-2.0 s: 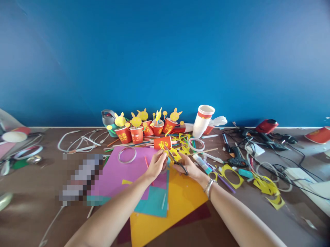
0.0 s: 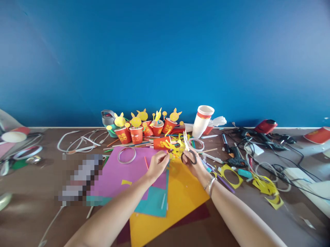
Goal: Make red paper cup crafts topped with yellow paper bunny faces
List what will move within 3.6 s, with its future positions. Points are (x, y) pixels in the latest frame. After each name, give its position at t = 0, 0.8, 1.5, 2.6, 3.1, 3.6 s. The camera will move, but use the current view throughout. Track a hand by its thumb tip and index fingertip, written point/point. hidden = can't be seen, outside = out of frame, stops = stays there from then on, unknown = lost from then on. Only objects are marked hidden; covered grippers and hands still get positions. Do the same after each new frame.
black-handled scissors: (188, 151) (176, 162) (175, 162) (177, 161) stops
yellow paper cutout: (174, 149) (160, 142) (169, 147) stops
left hand: (170, 155)/(167, 164) (161, 147)/(161, 154) (170, 152)/(168, 160) (172, 155)/(170, 158) stops
right hand: (183, 151)/(187, 155) (170, 166)/(169, 162) (168, 168)/(169, 165) (171, 165)/(173, 165) stops

